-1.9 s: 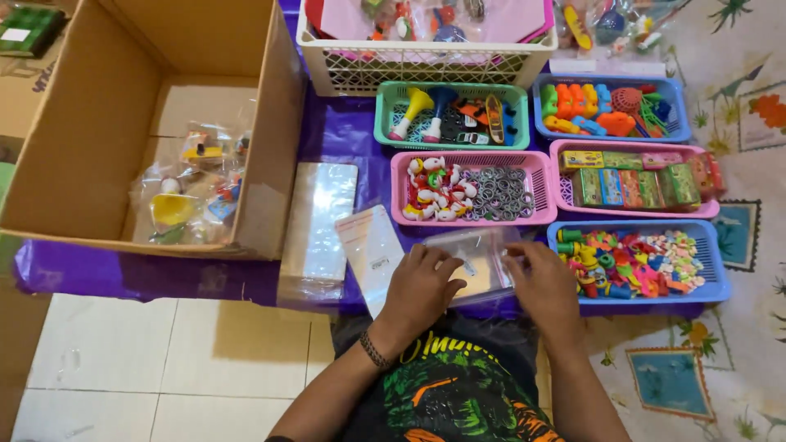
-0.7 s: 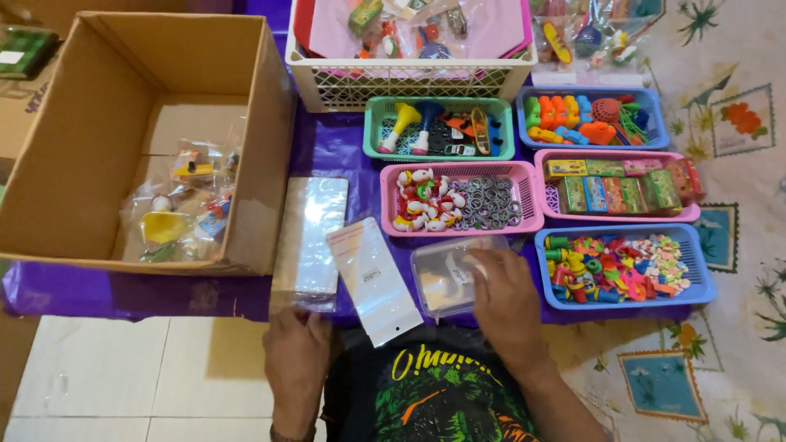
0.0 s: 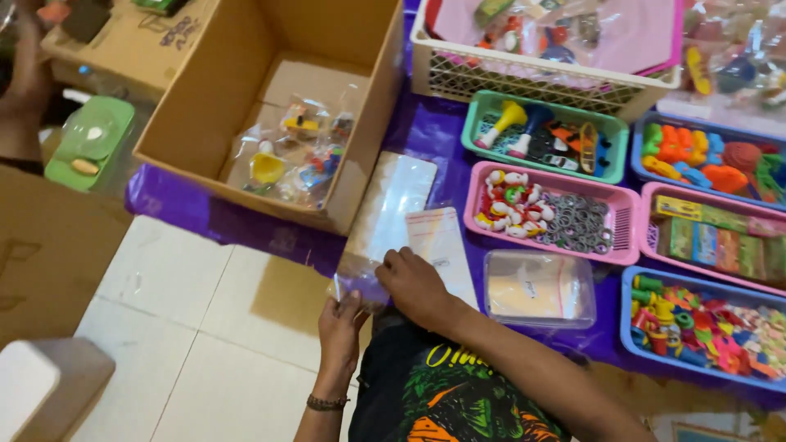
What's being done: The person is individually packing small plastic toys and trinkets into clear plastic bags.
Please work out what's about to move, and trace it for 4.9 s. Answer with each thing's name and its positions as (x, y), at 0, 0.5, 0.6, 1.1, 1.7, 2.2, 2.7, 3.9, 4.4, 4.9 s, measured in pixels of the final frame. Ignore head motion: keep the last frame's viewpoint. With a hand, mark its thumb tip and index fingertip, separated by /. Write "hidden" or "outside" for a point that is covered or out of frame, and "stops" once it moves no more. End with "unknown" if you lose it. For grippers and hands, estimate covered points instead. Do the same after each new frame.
plain clear plastic bag: (362, 273) (357, 290) (356, 295) (348, 320) (465, 286) (491, 279) (496, 314) (537, 289) stops
left hand: (355, 295)/(355, 301) (359, 289)/(354, 292) (356, 293)/(350, 290) (324, 330)/(332, 328) (422, 270)/(417, 276) (424, 265)/(428, 271) (496, 325)/(494, 321) (513, 298)/(519, 292) (517, 283)/(520, 279) (520, 286)/(509, 274)
right hand: (391, 286)/(383, 275) (367, 299)/(369, 292) (370, 298)/(372, 292) (379, 286)/(375, 280) (521, 298)/(517, 282) (555, 274)/(552, 290) (483, 324)/(509, 327) (520, 286)/(555, 237) (520, 292)/(535, 302) (525, 297)/(534, 293)

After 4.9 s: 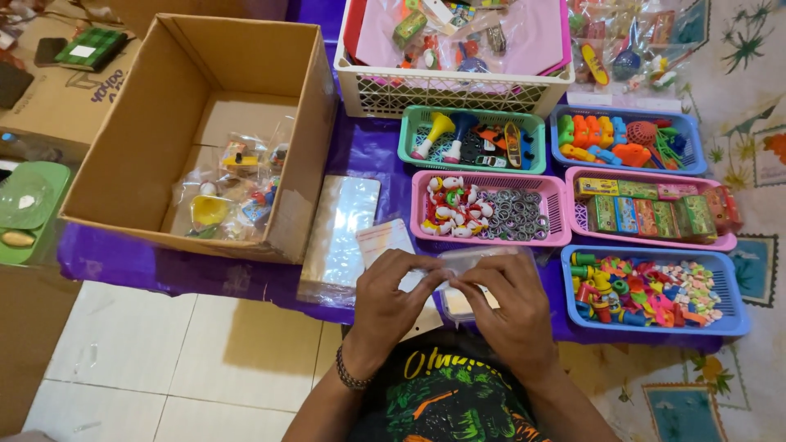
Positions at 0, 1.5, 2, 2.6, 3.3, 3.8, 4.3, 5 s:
yellow toy horn with white and pink mouthpiece: (434, 134) (434, 134) (434, 134) (434, 134) (434, 134) (434, 134) (436, 130) (452, 272)
plain clear plastic bag: (461, 273) (408, 264) (403, 262) (398, 264) (387, 259) (374, 250) (364, 246) (367, 245)
left hand: (448, 276)/(437, 267) (377, 270)/(386, 227) (370, 260)/(369, 220) (381, 260)/(377, 231) (368, 278)/(363, 229) (341, 258)/(339, 223) (324, 241)/(348, 222) (327, 238)/(328, 204)
right hand: (457, 285)/(462, 280) (442, 349)/(424, 281) (440, 352)/(442, 264) (421, 344)/(401, 292) (412, 355)/(403, 277) (439, 307)/(422, 282) (406, 138)/(421, 144) (447, 314)/(457, 279)

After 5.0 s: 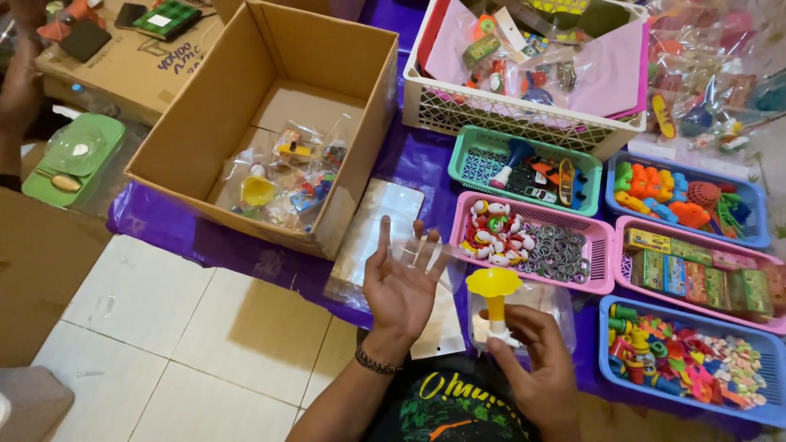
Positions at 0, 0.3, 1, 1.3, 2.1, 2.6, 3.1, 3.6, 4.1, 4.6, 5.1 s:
yellow toy horn with white and pink mouthpiece: (495, 303) (463, 295) (466, 284) (480, 283) (464, 286) (470, 286) (456, 274) (441, 269) (486, 303) (500, 285) (494, 281)
plain clear plastic bag: (419, 260) (421, 261) (452, 265) (449, 270) (454, 278) (462, 278) (462, 275) (473, 281) (501, 284) (508, 266) (506, 260)
left hand: (384, 246)/(386, 212) (395, 265)/(391, 218) (431, 274)/(430, 222) (470, 283)/(442, 226) (493, 308)/(505, 282) (483, 301)/(485, 257) (475, 294)/(474, 251) (461, 277)/(458, 251) (401, 282)/(428, 241) (450, 284)/(467, 266) (441, 284)/(456, 278)
right hand: (488, 346)/(505, 312) (467, 335)/(478, 305) (500, 314)/(503, 295) (515, 310)/(522, 293) (511, 317)/(506, 303) (516, 314)/(508, 303) (518, 319)/(499, 303) (533, 327)/(511, 289) (574, 265)/(575, 257) (554, 233)/(558, 187) (605, 220)/(597, 190)

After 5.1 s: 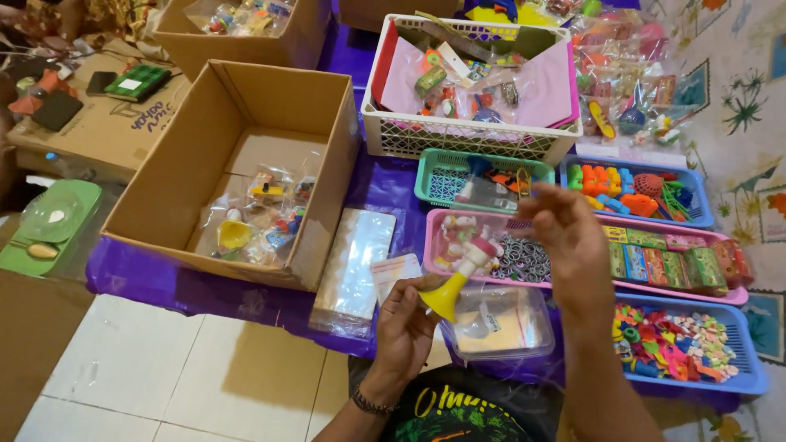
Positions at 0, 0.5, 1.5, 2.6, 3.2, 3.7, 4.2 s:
yellow toy horn with white and pink mouthpiece: (458, 281) (461, 308) (451, 308) (427, 313) (430, 328) (459, 344) (465, 351)
plain clear plastic bag: (468, 262) (463, 292) (460, 304) (423, 300) (431, 314) (468, 331) (473, 338)
left hand: (412, 291)/(426, 284) (438, 303)/(441, 265) (459, 300)/(442, 266) (404, 277)/(401, 265) (411, 289)/(399, 296) (463, 341)/(448, 297) (453, 311)/(455, 309)
right hand: (538, 212)/(532, 189) (486, 268)/(487, 257) (469, 289)/(480, 264) (466, 323)/(467, 296) (467, 325)/(469, 321) (493, 321)/(500, 317) (505, 312)/(511, 289)

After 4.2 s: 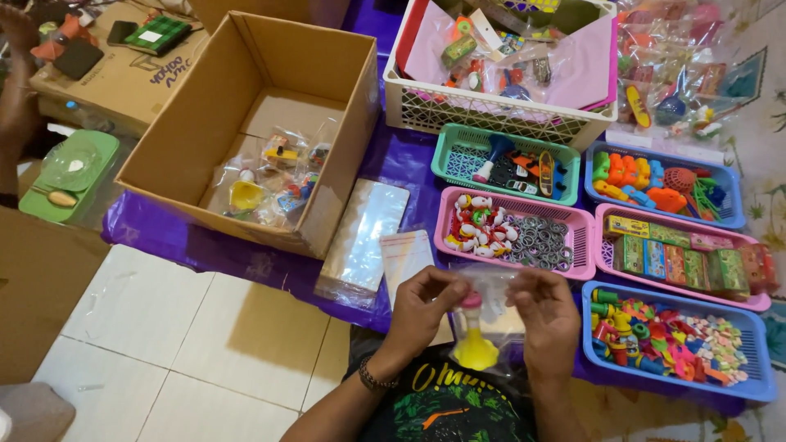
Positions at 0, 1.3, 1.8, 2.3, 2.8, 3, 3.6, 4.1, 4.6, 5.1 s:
yellow toy horn with white and pink mouthpiece: (473, 331) (475, 326) (462, 321) (462, 314) (456, 308) (447, 305) (430, 297) (386, 291) (325, 257) (258, 174)
plain clear plastic bag: (481, 319) (481, 316) (476, 308) (470, 307) (466, 304) (457, 302) (434, 293) (391, 283) (332, 248) (258, 166)
left hand: (464, 290)/(465, 288) (462, 281)/(472, 261) (469, 298)/(470, 265) (457, 302)/(464, 289) (451, 293)/(451, 281) (443, 289)/(445, 278) (424, 281)/(420, 264) (387, 262)/(385, 256) (312, 233)/(299, 225) (253, 174)/(214, 142)
right hand: (516, 296)/(525, 273) (504, 293)/(495, 293) (520, 292)/(517, 261) (479, 284)/(478, 280) (485, 286)/(488, 288) (487, 293)/(488, 288) (449, 275)/(451, 273) (412, 268)/(412, 257) (352, 268)/(348, 251) (281, 185)/(280, 163)

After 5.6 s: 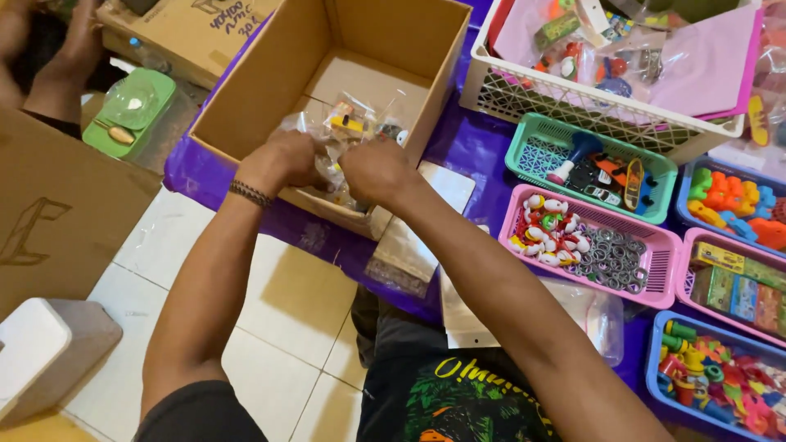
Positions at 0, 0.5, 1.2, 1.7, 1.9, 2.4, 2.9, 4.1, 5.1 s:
yellow toy horn with white and pink mouthpiece: (329, 168) (345, 163) stops
plain clear plastic bag: (329, 166) (347, 165) stops
clear plastic bag with white header: (467, 301) (467, 301) (467, 301) (491, 292) (492, 294) (526, 297) (556, 325) (629, 341) (597, 323)
left hand: (326, 192)/(322, 165) (331, 160)/(302, 110) (493, 339)/(493, 335) (525, 381)/(527, 335) (519, 372)/(522, 347) (536, 321)/(540, 314) (533, 319)/(539, 318) (628, 361)/(620, 352) (598, 332)/(604, 282)
right hand: (363, 186)/(366, 182) (438, 266)/(425, 244) (515, 377)/(509, 354) (524, 367)/(525, 357) (531, 365)/(532, 356) (550, 369)/(554, 354) (637, 367)/(635, 358) (649, 373)/(668, 366) (663, 363)/(678, 352)

